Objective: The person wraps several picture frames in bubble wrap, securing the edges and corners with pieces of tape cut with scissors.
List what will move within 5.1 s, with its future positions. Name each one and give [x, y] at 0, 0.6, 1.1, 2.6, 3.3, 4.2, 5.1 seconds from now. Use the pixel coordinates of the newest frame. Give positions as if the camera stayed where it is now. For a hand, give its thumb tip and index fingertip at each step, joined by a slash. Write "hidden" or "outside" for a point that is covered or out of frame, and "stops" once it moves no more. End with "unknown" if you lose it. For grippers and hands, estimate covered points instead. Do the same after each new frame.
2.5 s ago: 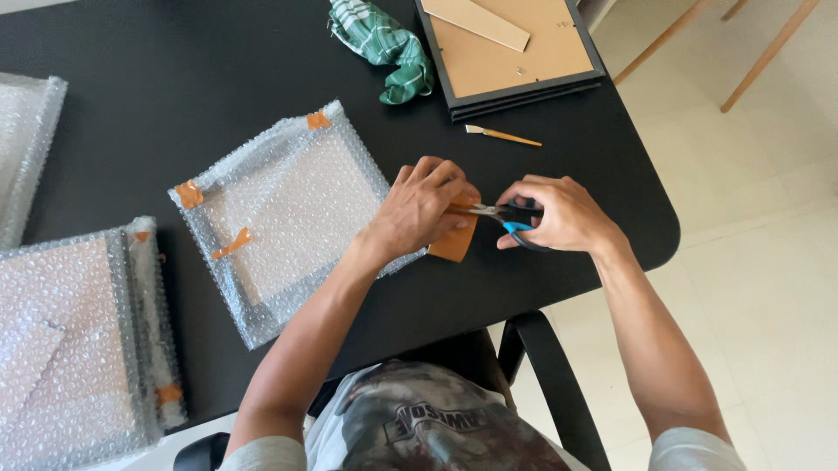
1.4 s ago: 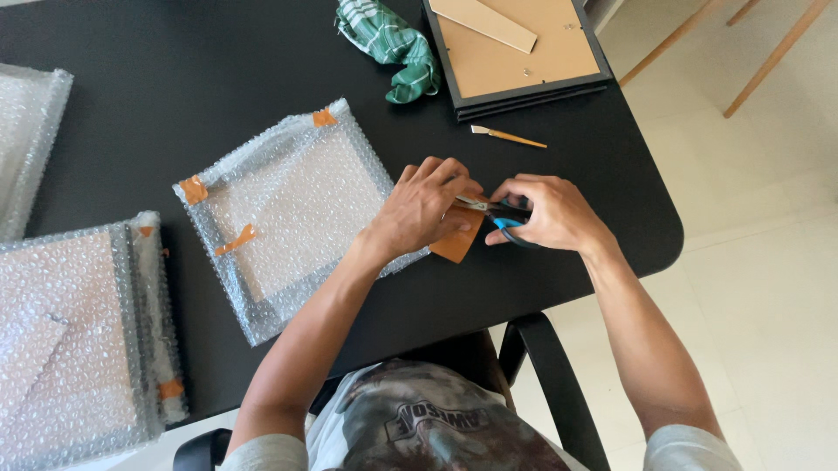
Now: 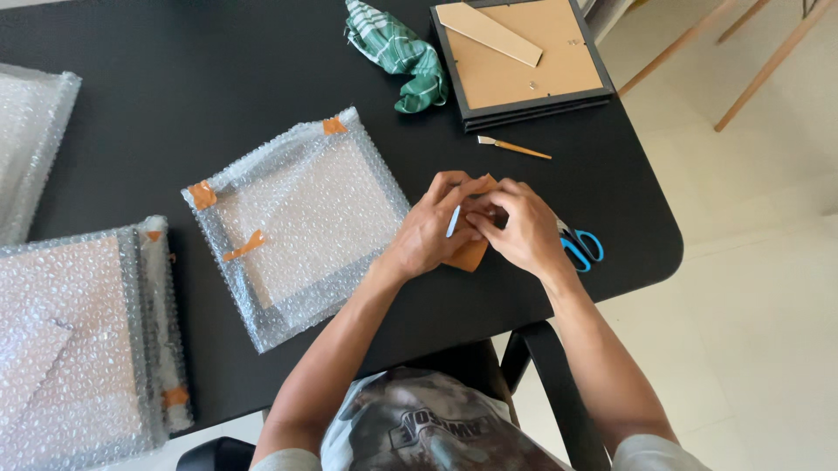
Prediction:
roll of orange-brown tape: [469, 243] [472, 242] [467, 242] [512, 215] stops
piece of orange tape: [486, 181] [483, 181] [477, 175] [335, 342] [275, 288] [257, 276] [264, 266]
left hand: [480, 238]/[486, 182] [479, 233]/[482, 179] [463, 214]/[483, 167] [318, 364]/[309, 309] [252, 334]/[264, 328] [273, 330]/[271, 337] [253, 337]/[255, 324]
right hand: [473, 222]/[480, 213] [476, 214]/[480, 212] [472, 214]/[479, 212] [345, 340]/[349, 335] [307, 326]/[274, 300] [288, 325]/[259, 291] [303, 309]/[270, 283]

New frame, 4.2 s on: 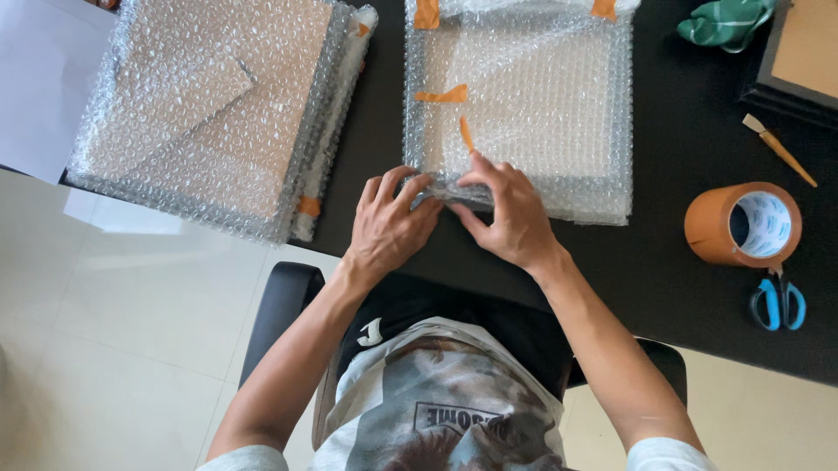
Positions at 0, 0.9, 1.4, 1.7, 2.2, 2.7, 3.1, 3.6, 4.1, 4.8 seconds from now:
piece of orange tape: [466, 133] [475, 126] [458, 134] [456, 150] [449, 158] [454, 126] [446, 138] [438, 159] [440, 117] [448, 155]
left hand: [439, 200]/[429, 206] [422, 195]/[427, 184] [419, 203]/[425, 200] [416, 206]/[424, 199] [416, 201]/[417, 184] [430, 198]/[429, 199] [428, 209]/[430, 210] [428, 186]/[426, 191] [428, 180]/[424, 177] [425, 184]/[419, 177]
right hand: [454, 204]/[470, 150] [474, 197]/[479, 148] [463, 192]/[459, 152] [451, 212]/[456, 167] [455, 197]/[447, 180] [447, 196]/[456, 139] [449, 199]/[448, 158] [448, 206]/[442, 176] [440, 186]/[444, 135] [453, 163]/[456, 154]

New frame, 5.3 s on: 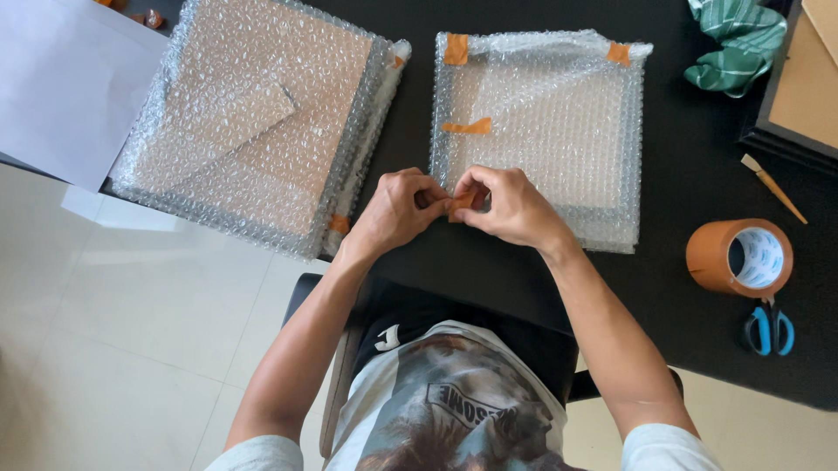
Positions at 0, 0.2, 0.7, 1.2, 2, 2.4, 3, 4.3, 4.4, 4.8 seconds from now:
roll of orange-brown tape: [740, 258] [740, 258] [740, 258] [740, 258] [740, 258] [740, 258] [707, 272] [672, 276] [674, 276] [681, 273]
bubble-wrapped picture frame: [538, 139] [536, 137] [536, 136] [537, 135] [542, 133] [558, 132] [563, 140] stops
left hand: [448, 207]/[446, 199] [447, 205]/[445, 200] [450, 206]/[445, 199] [449, 206]/[445, 195] [453, 223]/[458, 179] [587, 264]/[608, 251] [732, 292]/[743, 256] [725, 257]/[737, 257] [719, 261]/[738, 255] [755, 301]/[781, 301]
right hand: [455, 219]/[457, 198] [454, 217]/[456, 195] [455, 213]/[448, 168] [453, 186]/[463, 164] [583, 214]/[587, 213] [749, 306]/[787, 281] [702, 299]/[727, 297] [695, 290]/[699, 282] stops

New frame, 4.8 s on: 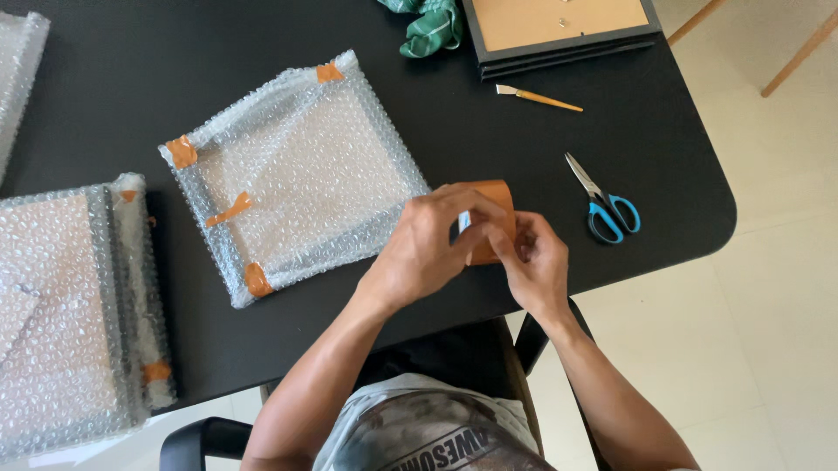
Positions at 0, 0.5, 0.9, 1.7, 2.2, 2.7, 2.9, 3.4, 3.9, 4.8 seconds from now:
roll of orange-brown tape: [486, 222] [512, 215] [538, 195] stops
piece of orange tape: hidden [391, 179] [388, 193] [408, 258] [497, 163] [428, 251] [416, 234] [407, 204] [411, 218] [413, 257]
left hand: [495, 231]/[509, 220] [405, 169]/[397, 152] [415, 217]/[386, 171] [388, 281]/[362, 172] [398, 241]/[405, 235] [378, 250]/[382, 252] [379, 267]/[385, 261] [388, 265]/[389, 259] [385, 252]/[388, 252] [388, 253]/[388, 253]
right hand: [494, 230]/[503, 221] [520, 222]/[527, 209] [485, 220]/[520, 189] [393, 254]/[401, 247] [452, 224]/[479, 175] [416, 252]/[408, 238] [414, 254]/[403, 226] [411, 255]/[409, 207] [410, 250]/[407, 212] [408, 264]/[409, 253]

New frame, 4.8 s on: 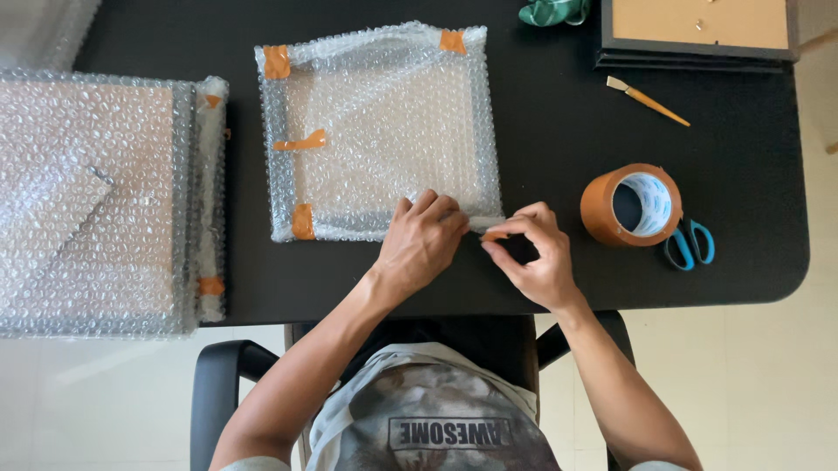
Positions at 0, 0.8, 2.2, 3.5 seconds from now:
bubble-wrapped picture frame: [380, 135] [378, 134] [377, 132] [337, 132]
piece of orange tape: [302, 221] [302, 221] [302, 221] [311, 274]
piece of orange tape: [494, 237] [477, 229] [472, 209] [462, 143]
left hand: [463, 226]/[462, 225] [463, 225]/[460, 224] [462, 223]/[471, 208] [251, 252]/[238, 245]
right hand: [485, 242]/[491, 231] [473, 224]/[485, 185] [483, 177]/[490, 172] [457, 99]/[460, 101]

